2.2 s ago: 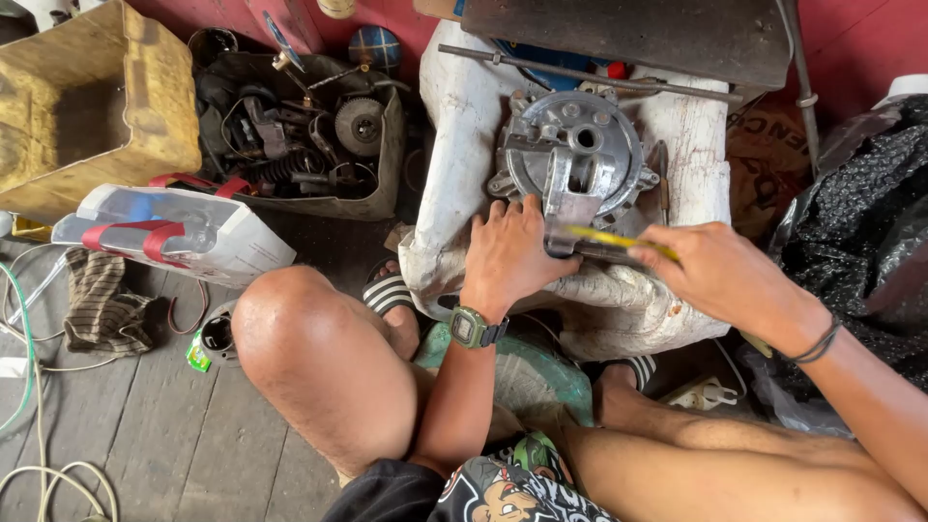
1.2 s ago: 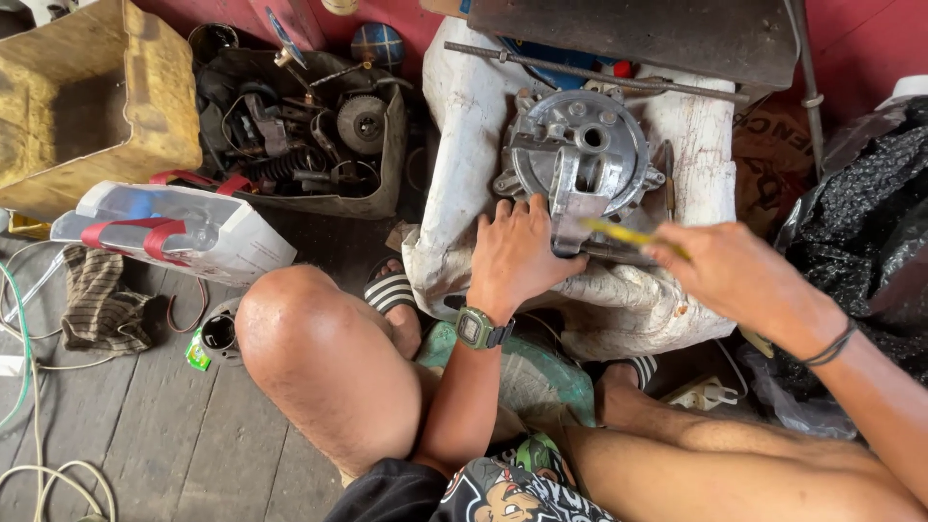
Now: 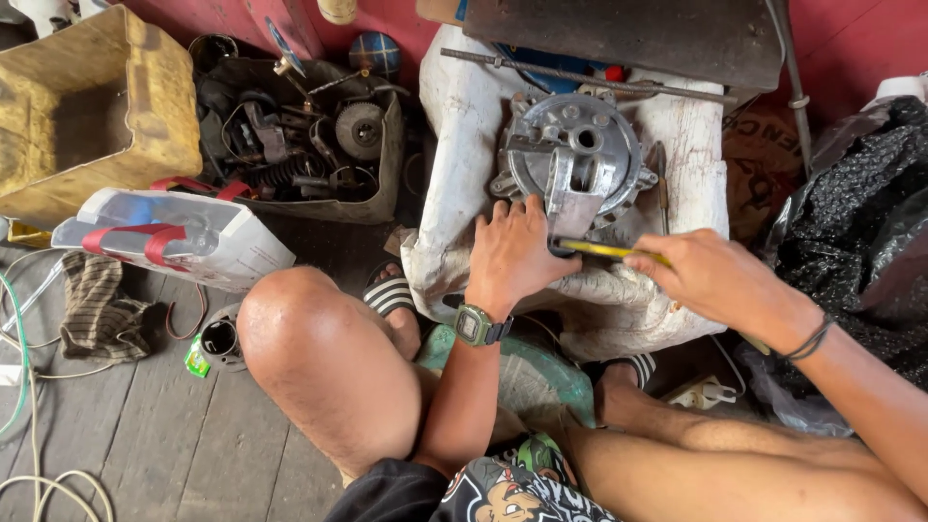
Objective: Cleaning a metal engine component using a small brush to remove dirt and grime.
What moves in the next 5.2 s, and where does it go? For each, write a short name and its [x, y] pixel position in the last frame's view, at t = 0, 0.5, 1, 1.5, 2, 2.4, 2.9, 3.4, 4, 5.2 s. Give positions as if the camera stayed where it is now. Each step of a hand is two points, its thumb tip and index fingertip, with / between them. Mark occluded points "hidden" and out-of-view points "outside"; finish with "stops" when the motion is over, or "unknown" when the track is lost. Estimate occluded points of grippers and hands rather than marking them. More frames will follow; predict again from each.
small yellow-handled brush: [624, 252] [620, 254] [630, 233] [642, 213] [635, 214] [607, 256] [621, 255] [614, 260] [633, 231] [634, 234]
right hand: [639, 264]/[642, 268] [636, 265]/[639, 262] [641, 246]/[656, 248] [658, 232]/[675, 236] [653, 233]/[669, 229] [634, 273]/[646, 265] [636, 273]/[650, 263] [634, 271]/[649, 268] [650, 244]/[671, 243] [651, 249]/[668, 241]

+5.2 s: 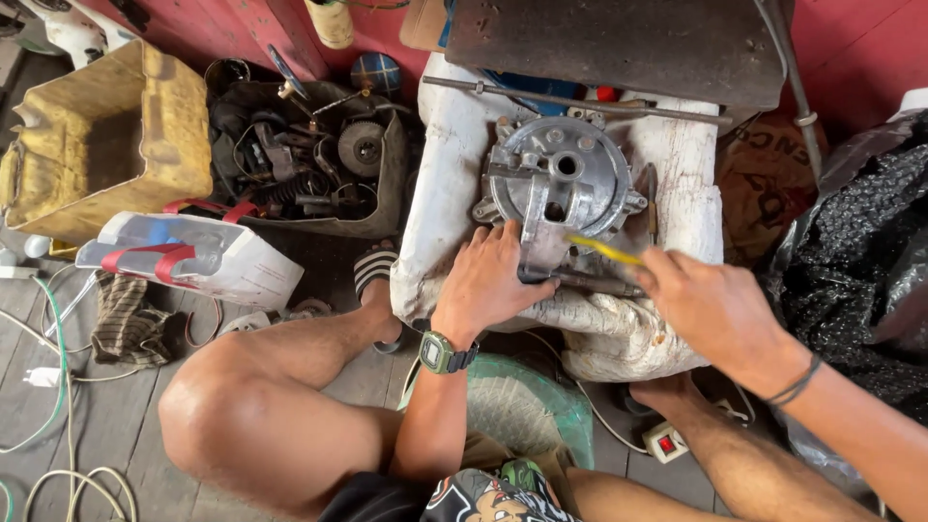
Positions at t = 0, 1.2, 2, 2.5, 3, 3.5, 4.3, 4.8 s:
small yellow-handled brush: [621, 255] [608, 277] [620, 248] [613, 260] stops
left hand: [551, 283]/[512, 237] [217, 494]/outside [551, 288]/[517, 197] [557, 288]/[521, 201] [555, 286]/[520, 194] stops
right hand: [638, 271]/[656, 262] [629, 283]/[653, 278] [638, 266]/[655, 259] [633, 271]/[653, 273] [627, 273]/[654, 271] [624, 297]/[652, 272] [627, 283]/[655, 265] [623, 291]/[654, 269]

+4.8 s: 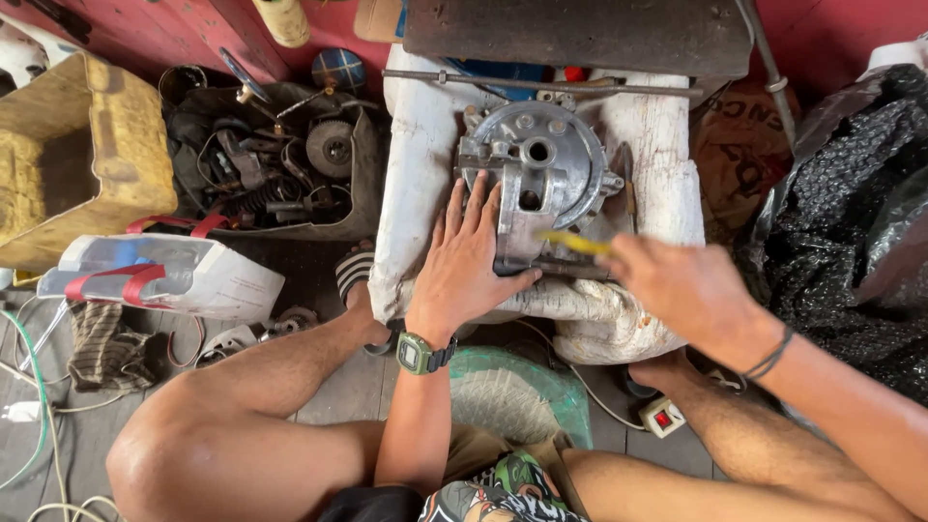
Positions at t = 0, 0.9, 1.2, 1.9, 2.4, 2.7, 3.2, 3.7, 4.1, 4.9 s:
small yellow-handled brush: [592, 246] [580, 266] [576, 268] [581, 258] [592, 238] [579, 259] [589, 242] [593, 235] [578, 269] [583, 258]
right hand: [608, 277]/[639, 251] [591, 295]/[624, 264] [583, 295]/[618, 258] [600, 266]/[627, 265] [612, 247]/[640, 248] [596, 293]/[633, 260] [602, 273]/[637, 244] [607, 264]/[640, 239] [593, 300]/[623, 271] [599, 284]/[631, 258]

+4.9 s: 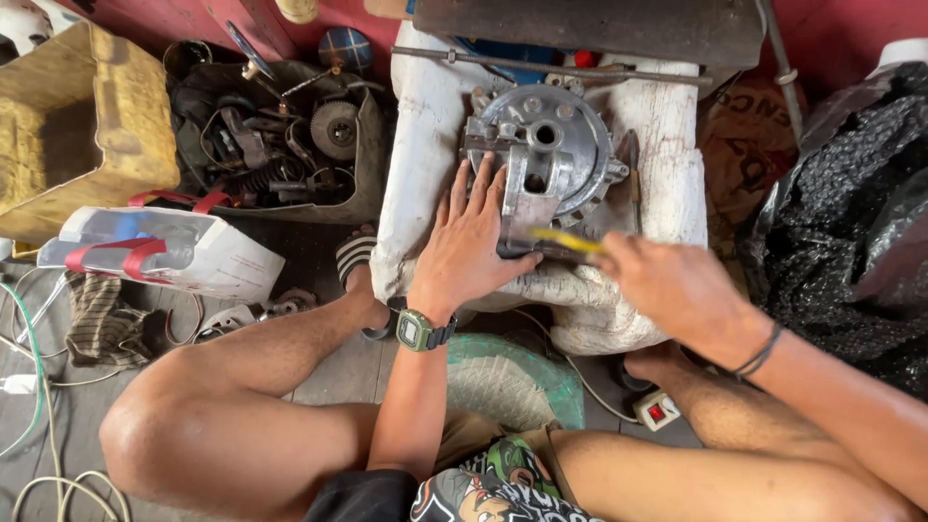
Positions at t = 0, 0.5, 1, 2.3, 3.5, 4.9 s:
small yellow-handled brush: [583, 245] [598, 216] [592, 225] [572, 242] [594, 209] [577, 244]
right hand: [597, 271]/[631, 247] [618, 233]/[642, 233] [612, 238]/[638, 240] [601, 248]/[622, 242] [615, 228]/[642, 229] [590, 279]/[625, 244]

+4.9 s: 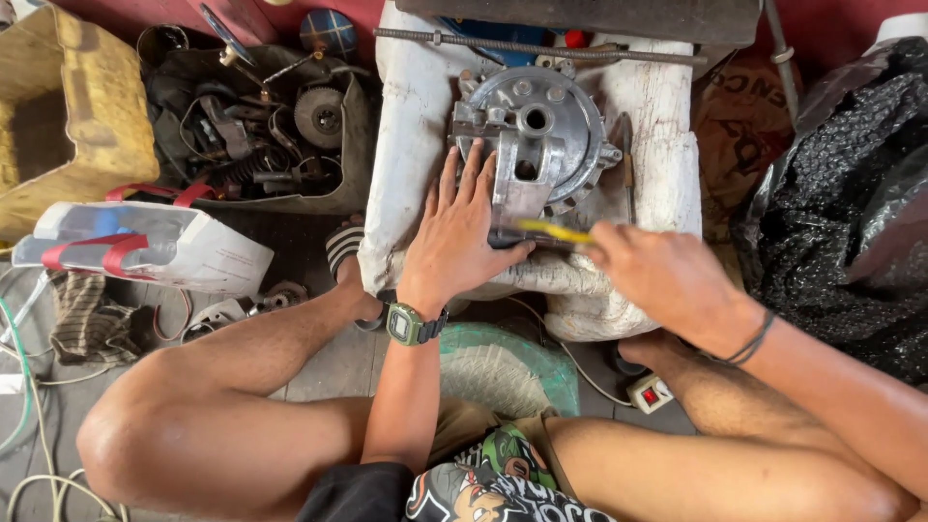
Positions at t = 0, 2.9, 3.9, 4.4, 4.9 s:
small yellow-handled brush: [571, 235] [580, 220] [576, 215] [580, 208] [588, 204]
right hand: [586, 270]/[620, 234] [603, 242]/[618, 234] [598, 238]/[608, 228] [592, 231]/[611, 222] [593, 227]/[624, 226]

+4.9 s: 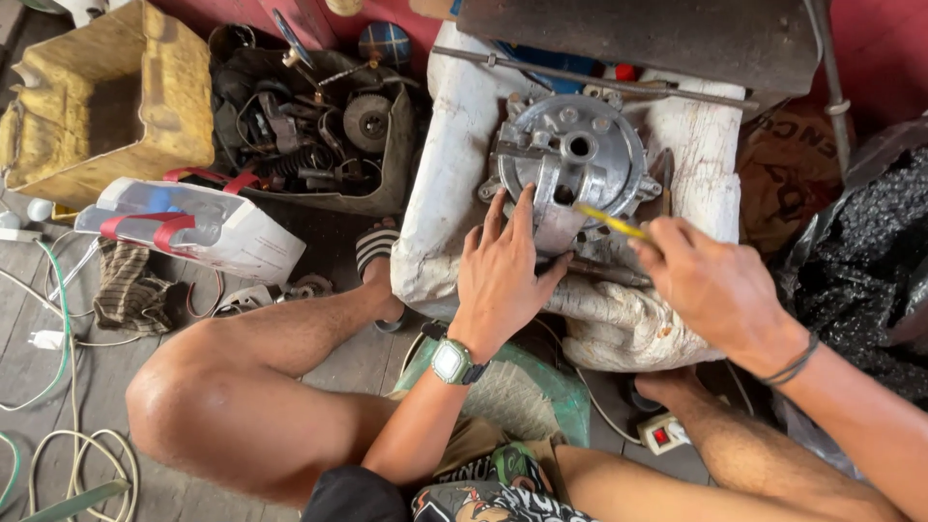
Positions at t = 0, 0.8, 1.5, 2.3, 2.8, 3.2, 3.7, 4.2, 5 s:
small yellow-handled brush: [626, 228] [624, 234] [616, 248] [596, 267] [593, 271] [621, 239] [615, 248] [598, 270] [592, 273]
right hand: [630, 252]/[661, 253] [635, 259]/[656, 253] [631, 254]/[660, 257] [624, 269]/[636, 259] [634, 266]/[639, 266] [654, 259]/[647, 250] [634, 262]/[651, 257] [628, 273]/[637, 267] [634, 275]/[634, 268]

